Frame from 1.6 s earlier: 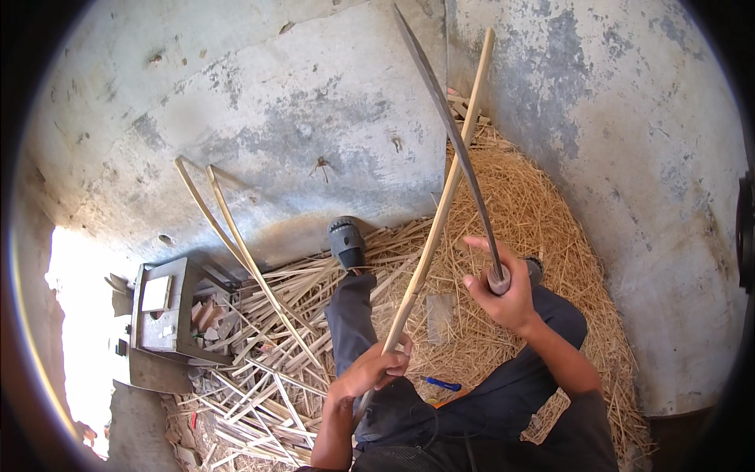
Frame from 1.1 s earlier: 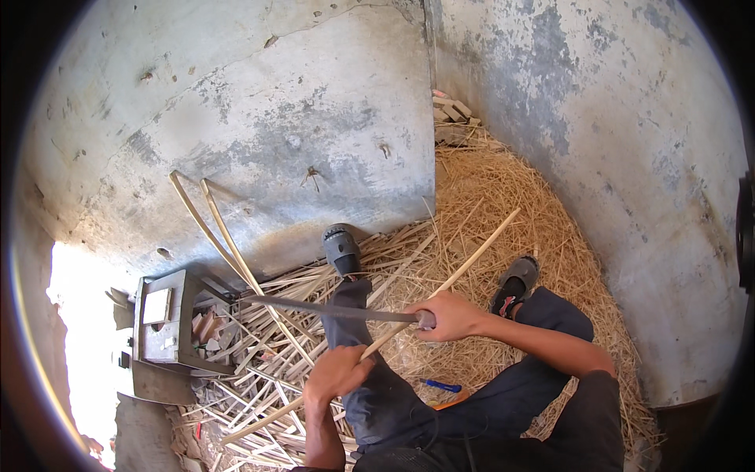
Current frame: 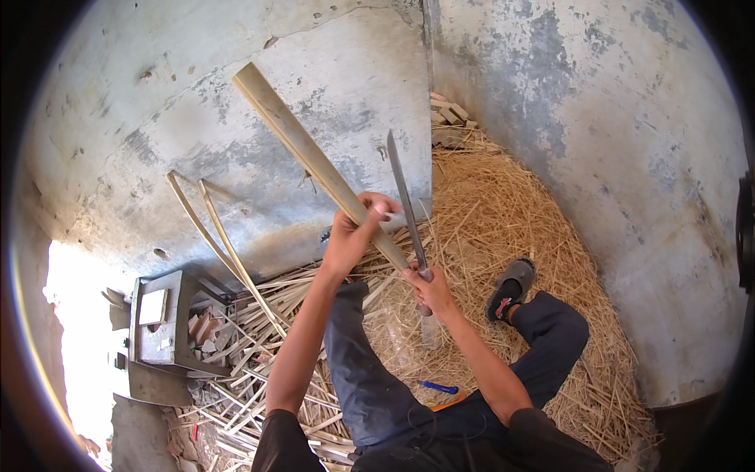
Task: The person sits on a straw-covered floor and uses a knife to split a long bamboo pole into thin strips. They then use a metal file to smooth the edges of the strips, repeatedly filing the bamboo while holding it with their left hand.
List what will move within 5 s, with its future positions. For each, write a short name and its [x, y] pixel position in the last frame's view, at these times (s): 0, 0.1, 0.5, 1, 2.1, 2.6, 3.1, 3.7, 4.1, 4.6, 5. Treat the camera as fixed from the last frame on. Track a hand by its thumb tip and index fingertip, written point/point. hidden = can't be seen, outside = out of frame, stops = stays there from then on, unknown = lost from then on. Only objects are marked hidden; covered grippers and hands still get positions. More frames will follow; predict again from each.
wide flat bamboo strip: [352, 206] [361, 203] [381, 196] [399, 200] [410, 185] [405, 184] [409, 183] [403, 183] [404, 184] [403, 187] [399, 191]
long knife with wooden handle: [410, 224] [421, 224] [463, 256] [442, 271] [433, 271] [430, 270] [435, 264] [437, 254] [429, 280] [434, 248] [429, 281]
left hand: [383, 207]/[386, 199] [386, 199]/[402, 211] [405, 203]/[416, 226] [419, 208]/[427, 237] [424, 169]/[418, 203] [426, 172]/[418, 201] [426, 167]/[419, 203] [423, 165]/[415, 200] [426, 167]/[418, 202] [424, 175]/[414, 207] [418, 189]/[408, 220]
right hand: [407, 271]/[405, 270] [413, 270]/[411, 271] [458, 286]/[450, 305] [443, 309]/[438, 327] [436, 294]/[435, 312] [430, 299]/[431, 315] [437, 295]/[437, 311] [433, 295]/[435, 310] [424, 309]/[428, 323] [428, 287]/[432, 304] [427, 307]/[431, 320]

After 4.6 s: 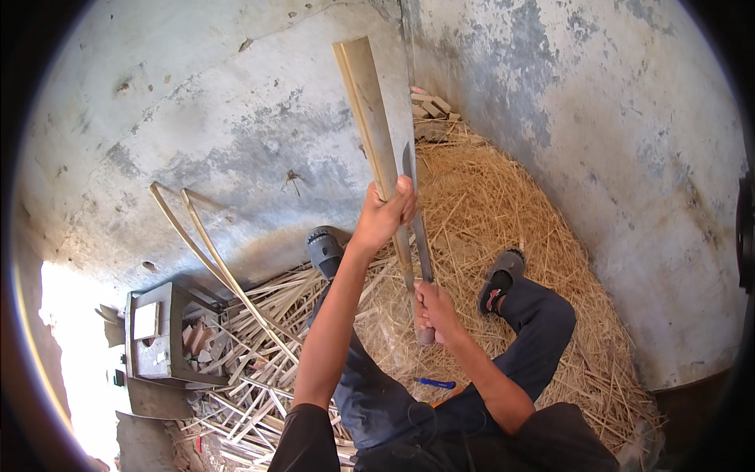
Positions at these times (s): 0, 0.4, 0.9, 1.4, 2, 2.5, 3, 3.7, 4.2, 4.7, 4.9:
wide flat bamboo strip: [386, 186] [383, 191] [386, 191] [379, 189] [373, 187] [378, 186] [381, 189] [385, 186] [374, 188] [339, 195] [339, 195]
long knife with wooden handle: [422, 245] [419, 279] [424, 268] [423, 275] [425, 273] [419, 274] [417, 277] [416, 275] [419, 299] [437, 297] [441, 278]
left hand: [407, 173]/[398, 206] [401, 187]/[393, 220] [407, 186]/[397, 220] [404, 184]/[393, 218] [392, 175]/[387, 207] [400, 176]/[394, 206] [401, 176]/[395, 207] [406, 176]/[399, 208] [392, 176]/[387, 206] [346, 180]/[361, 201] [330, 181]/[360, 188]
right hand: [419, 286]/[424, 303] [419, 305]/[423, 318] [422, 297]/[424, 313] [422, 309]/[426, 322] [423, 307]/[426, 322] [420, 307]/[424, 324] [415, 305]/[421, 321] [411, 300]/[416, 314] [419, 331]/[421, 339] [427, 324]/[430, 332] [428, 308]/[429, 309]

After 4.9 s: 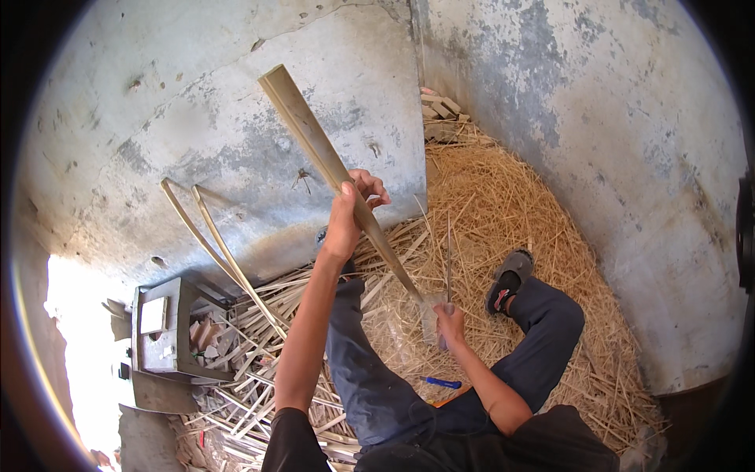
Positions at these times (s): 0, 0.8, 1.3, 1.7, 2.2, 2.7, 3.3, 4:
wide flat bamboo strip: [348, 192] [515, 209] [453, 221] [353, 217] [296, 201] [395, 193] [464, 210] [398, 198]
long knife with wooden handle: [448, 277] [499, 195] [539, 211] [474, 247] [477, 319] [499, 250] [505, 198] [662, 204]
left hand: [340, 179]/[369, 186] [425, 230]/[421, 232] [361, 250]/[371, 214] [272, 183]/[303, 187] [217, 160]/[258, 164] [433, 205]/[416, 196] [465, 237]/[465, 219] [416, 194]/[410, 205]
right hand: [435, 307]/[436, 308] [472, 235]/[474, 238] [525, 207]/[515, 220] [466, 251]/[448, 259] [469, 327]/[459, 331] [481, 294]/[473, 297] [486, 237]/[466, 248] [641, 243]/[635, 240]

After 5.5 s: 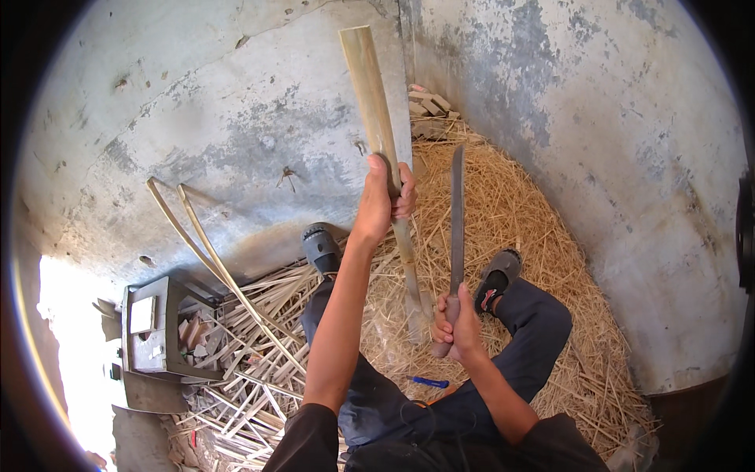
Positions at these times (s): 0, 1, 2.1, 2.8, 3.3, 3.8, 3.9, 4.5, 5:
wide flat bamboo strip: [389, 177] [393, 170] [367, 174] [375, 163] [377, 178] [377, 179] [380, 179] [371, 179] [371, 179]
long knife with wooden handle: [457, 248] [425, 251] [413, 258] [421, 256] [418, 261] [456, 198] [438, 229] [447, 204] [417, 255]
left hand: [367, 153]/[401, 194] [372, 154]/[395, 191] [356, 165]/[383, 198] [336, 24]/[373, 57] [340, 28]/[372, 63] [345, 29]/[373, 71] [345, 32]/[367, 70] [336, 34]/[360, 72] [337, 34]/[360, 74]
right hand: [463, 285]/[441, 309] [433, 288]/[420, 311] [426, 287]/[417, 315] [426, 291]/[421, 312] [410, 300]/[416, 307] [422, 277]/[430, 284] [411, 295]/[419, 299] [420, 272]/[431, 281] [408, 308]/[417, 310]

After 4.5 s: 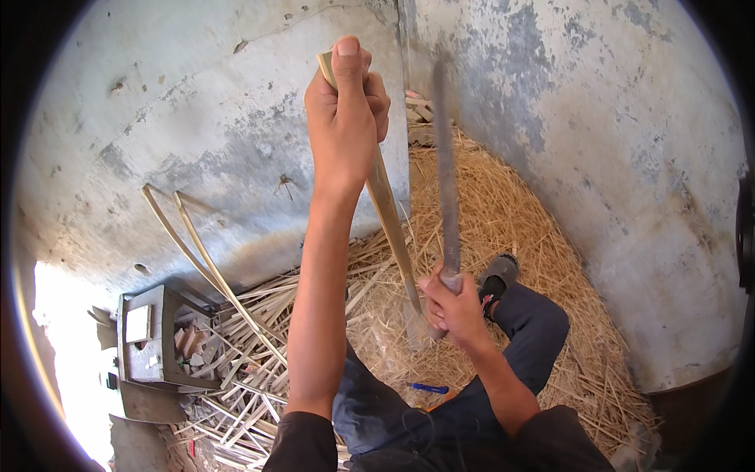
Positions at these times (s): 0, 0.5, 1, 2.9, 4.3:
wide flat bamboo strip: [380, 189] [380, 190] [374, 191] [366, 205] [362, 204]
long knife with wooden handle: [449, 212] [417, 263] [417, 295] [422, 318] [421, 308]
left hand: [347, 39]/[369, 79] [348, 39]/[369, 81] [337, 42]/[364, 83] [326, 117]/[351, 161] [316, 116]/[348, 155]
right hand: [423, 281]/[434, 289] [409, 316]/[418, 318] [411, 333]/[419, 334] [413, 334]/[418, 342] [414, 344]/[417, 345]

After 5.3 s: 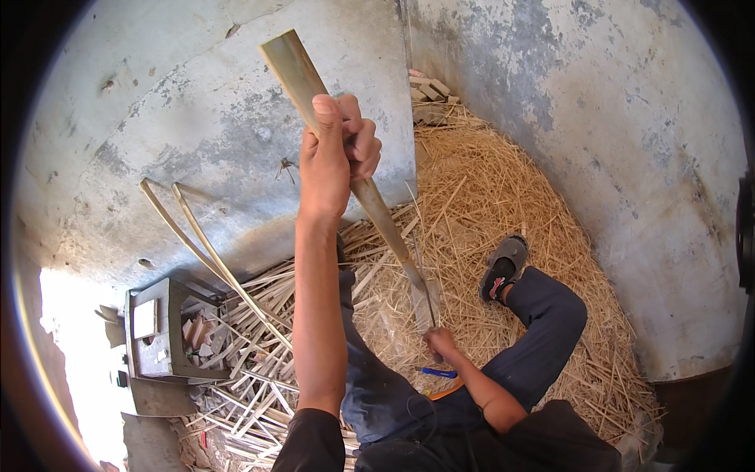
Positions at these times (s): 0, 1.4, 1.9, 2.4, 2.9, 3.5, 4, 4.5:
wide flat bamboo strip: [365, 191] [391, 185] [390, 183] [389, 192] [394, 190] [390, 188] hidden hidden
long knife with wooden handle: [431, 307] [446, 237] [461, 218] [452, 224] [460, 205] [468, 212] [459, 216] [441, 240]
left hand: [309, 95]/[344, 138] [357, 78]/[380, 129] [356, 80]/[376, 134] [348, 94]/[370, 148] [355, 89]/[376, 146] [353, 87]/[372, 143] unknown
right hand: [425, 336]/[428, 338] [456, 277]/[437, 302] [461, 277]/[439, 303] [463, 273]/[442, 299] [470, 258]/[447, 283] [472, 263]/[446, 289] [468, 267]/[445, 292] [457, 272]/[441, 299]

